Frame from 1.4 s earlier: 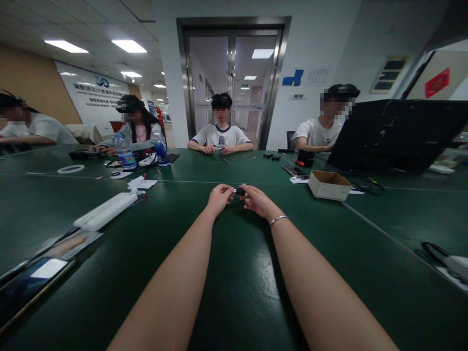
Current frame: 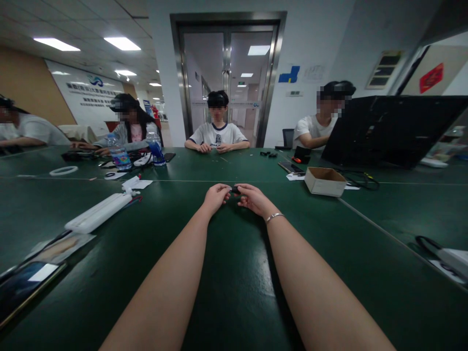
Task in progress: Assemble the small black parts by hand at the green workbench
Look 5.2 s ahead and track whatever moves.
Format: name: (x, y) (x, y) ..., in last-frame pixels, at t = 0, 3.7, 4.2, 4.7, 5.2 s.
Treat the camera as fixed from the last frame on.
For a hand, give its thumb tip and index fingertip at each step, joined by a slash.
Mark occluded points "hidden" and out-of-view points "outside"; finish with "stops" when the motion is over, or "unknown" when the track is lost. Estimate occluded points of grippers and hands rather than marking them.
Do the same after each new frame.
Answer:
small black plastic part: (235, 190) (233, 198) stops
right hand: (238, 189)/(235, 186) (229, 203)/(229, 198) (229, 203)/(229, 198) (229, 194)/(229, 197) (237, 189)/(233, 193)

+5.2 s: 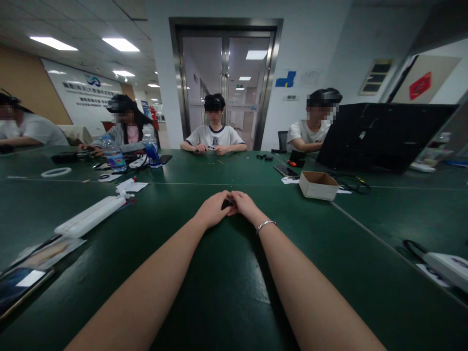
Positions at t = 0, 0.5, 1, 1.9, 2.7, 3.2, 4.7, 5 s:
left hand: (231, 208)/(234, 200) (223, 194)/(224, 195) (218, 191)/(220, 190) (221, 192)/(221, 199) (219, 190)/(220, 203) (222, 192)/(222, 196) (220, 192)/(220, 189) (220, 192)/(221, 189)
right hand: (232, 192)/(227, 196) (222, 200)/(224, 194) (227, 198)/(228, 193) (230, 197)/(230, 191) (228, 201)/(227, 192) (229, 195)/(229, 194) stops

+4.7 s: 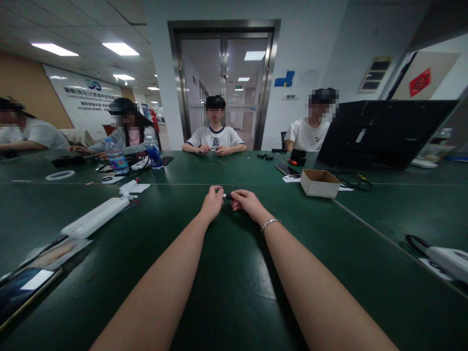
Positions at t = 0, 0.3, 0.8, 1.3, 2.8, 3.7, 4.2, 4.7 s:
left hand: (222, 191)/(222, 188) (223, 191)/(223, 188) (222, 191)/(225, 189) (223, 191)/(224, 189) (228, 195)/(229, 191) (227, 192)/(228, 191) (224, 190)/(224, 200) (226, 188)/(224, 205)

